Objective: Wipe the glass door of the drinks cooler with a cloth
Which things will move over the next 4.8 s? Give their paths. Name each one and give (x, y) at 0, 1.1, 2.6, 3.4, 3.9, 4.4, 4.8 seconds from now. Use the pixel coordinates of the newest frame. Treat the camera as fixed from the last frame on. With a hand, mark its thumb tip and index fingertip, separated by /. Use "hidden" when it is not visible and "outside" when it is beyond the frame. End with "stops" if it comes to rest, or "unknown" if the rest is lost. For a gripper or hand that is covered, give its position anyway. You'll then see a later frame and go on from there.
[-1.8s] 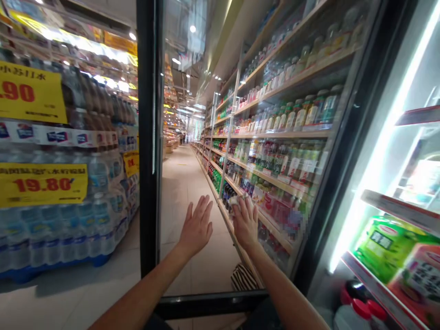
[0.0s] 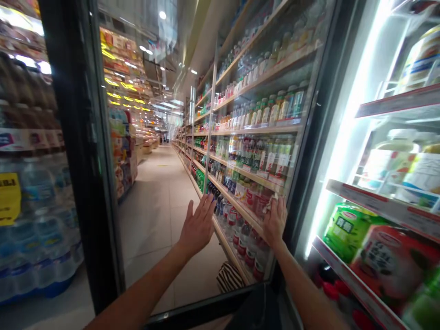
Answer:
crumpled pale cleaning cloth: (274, 203) (235, 186) (176, 186) (181, 197) (172, 189) (156, 155) (169, 155)
left hand: (212, 219)/(217, 200) (190, 211)/(190, 191) (188, 216)/(190, 197) (188, 206)/(195, 193) (181, 198)/(190, 185) (180, 178)/(186, 162) (185, 177)/(192, 163)
right hand: (269, 207)/(273, 193) (237, 199)/(235, 183) (185, 209)/(189, 184) (223, 185)/(223, 170) stops

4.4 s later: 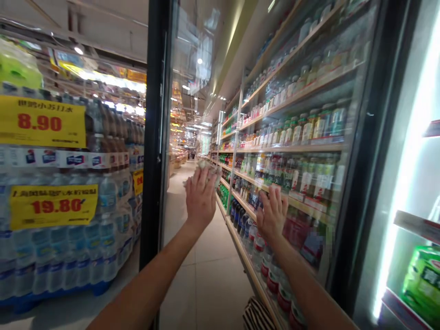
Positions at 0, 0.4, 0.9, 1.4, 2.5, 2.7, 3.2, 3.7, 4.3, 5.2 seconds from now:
crumpled pale cleaning cloth: (203, 176) (213, 176) (229, 194) (186, 174) (218, 172) (228, 191) (232, 197) (227, 173) (197, 170) (214, 175)
left hand: (221, 198)/(227, 183) (225, 196)/(233, 183) (232, 202)/(241, 190) (205, 196)/(205, 179) (232, 191)/(236, 176) (234, 200)/(241, 186) (237, 206)/(248, 194) (239, 195)/(246, 181) (209, 186)/(211, 170) (226, 188)/(230, 172)
right hand: (260, 207)/(261, 191) (259, 208)/(261, 191) (260, 204)/(262, 186) (263, 203)/(264, 186) (264, 202)/(266, 186) (265, 202)/(265, 186) (266, 202)/(266, 187) (266, 204)/(271, 187) (266, 184)/(271, 167) (268, 186)/(271, 169)

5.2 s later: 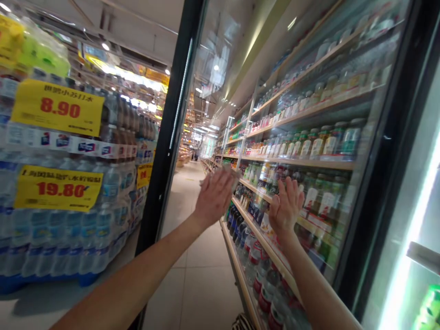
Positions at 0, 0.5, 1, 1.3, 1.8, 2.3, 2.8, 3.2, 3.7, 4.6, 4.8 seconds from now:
crumpled pale cleaning cloth: (222, 179) (213, 163) (226, 191) (231, 175) (247, 203) (245, 164) (251, 187) (247, 188) (228, 189) (229, 180) (203, 153)
left hand: (232, 194)/(239, 178) (229, 187)/(233, 170) (227, 198)/(237, 183) (238, 193)/(247, 178) (251, 207)/(265, 198) (254, 187)/(263, 173) (254, 203)/(268, 195) (251, 200)/(265, 190) (229, 192)/(241, 180) (231, 190)/(241, 176) (218, 178)/(221, 159)
right hand: (275, 197)/(279, 180) (275, 196)/(279, 180) (274, 196)/(278, 180) (275, 196)/(280, 180) (278, 199)/(284, 181) (279, 199)/(287, 181) (286, 188)/(295, 172) (288, 190)/(294, 173) stops

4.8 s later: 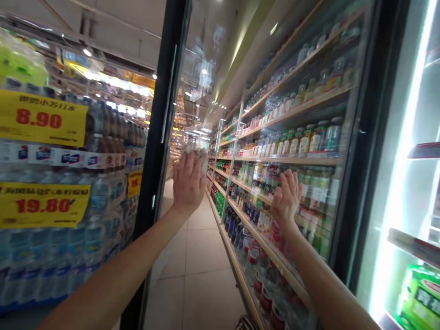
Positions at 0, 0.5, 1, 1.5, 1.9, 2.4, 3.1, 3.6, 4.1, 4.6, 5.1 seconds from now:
crumpled pale cleaning cloth: (192, 159) (212, 200) (223, 198) (219, 189) (295, 194) (323, 208) (264, 203) (308, 188) (311, 185) (281, 175) (242, 186)
left hand: (210, 183)/(211, 165) (214, 209)/(224, 194) (231, 218)/(238, 201) (214, 213)/(214, 189) stops
right hand: (278, 190)/(280, 174) (278, 190)/(280, 174) (278, 190)/(280, 175) (212, 213)/(211, 195) (278, 203)/(278, 194) (305, 208)/(312, 196) (265, 213)/(263, 198) (298, 197)/(305, 181) (293, 193)/(299, 177) (265, 183)/(268, 168) (247, 197)/(244, 183)

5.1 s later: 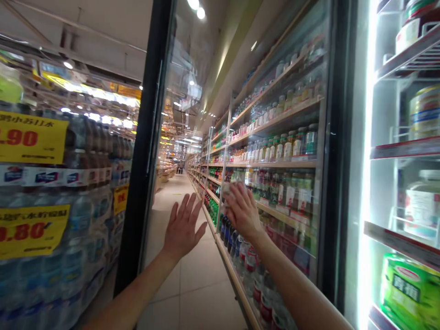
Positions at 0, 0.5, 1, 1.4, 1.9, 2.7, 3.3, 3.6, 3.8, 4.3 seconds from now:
crumpled pale cleaning cloth: (232, 194) (270, 206) (300, 206) (291, 204) (293, 204) (261, 210) (261, 214) (265, 225) (299, 237) (263, 237)
left hand: (206, 222)/(204, 202) (207, 222)/(204, 202) (207, 222)/(204, 202) (207, 222)/(204, 202) (207, 222)/(204, 202) (207, 222)/(204, 202) (205, 227)/(204, 208) (204, 242)/(203, 221) (200, 253)/(203, 230) (197, 267)/(202, 243)
right hand: (238, 204)/(234, 191) (265, 214)/(266, 200) (284, 213)/(289, 198) (275, 213)/(279, 198) (286, 214)/(289, 199) (259, 222)/(258, 207) (258, 231)/(254, 217) (267, 238)/(264, 222) (286, 240)/(290, 224) (253, 252)/(252, 236)

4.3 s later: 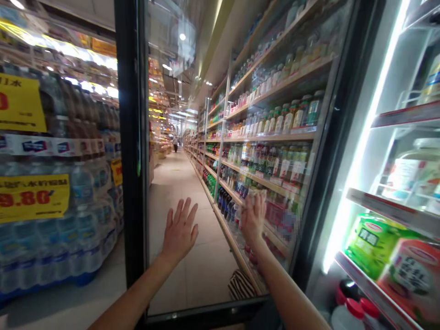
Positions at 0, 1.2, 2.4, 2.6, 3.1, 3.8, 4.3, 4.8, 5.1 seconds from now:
crumpled pale cleaning cloth: (254, 200) (203, 207) (156, 211) (180, 183) (226, 200) (268, 192) (279, 208) (304, 190) (304, 179)
left hand: (194, 223)/(198, 205) (164, 246)/(165, 223) (135, 239)/(125, 217) (140, 235)/(131, 213) (175, 231)/(175, 210) (213, 228)/(219, 208) (219, 217)/(224, 198) (207, 196)/(209, 177) (197, 173)/(195, 152)
right hand: (244, 212)/(244, 198) (202, 221)/(194, 212) (161, 220)/(152, 212) (178, 204)/(170, 194) (220, 213)/(215, 203) (262, 207)/(262, 193) (277, 208)/(280, 193) (296, 195)/(300, 181) (299, 179)/(304, 166)

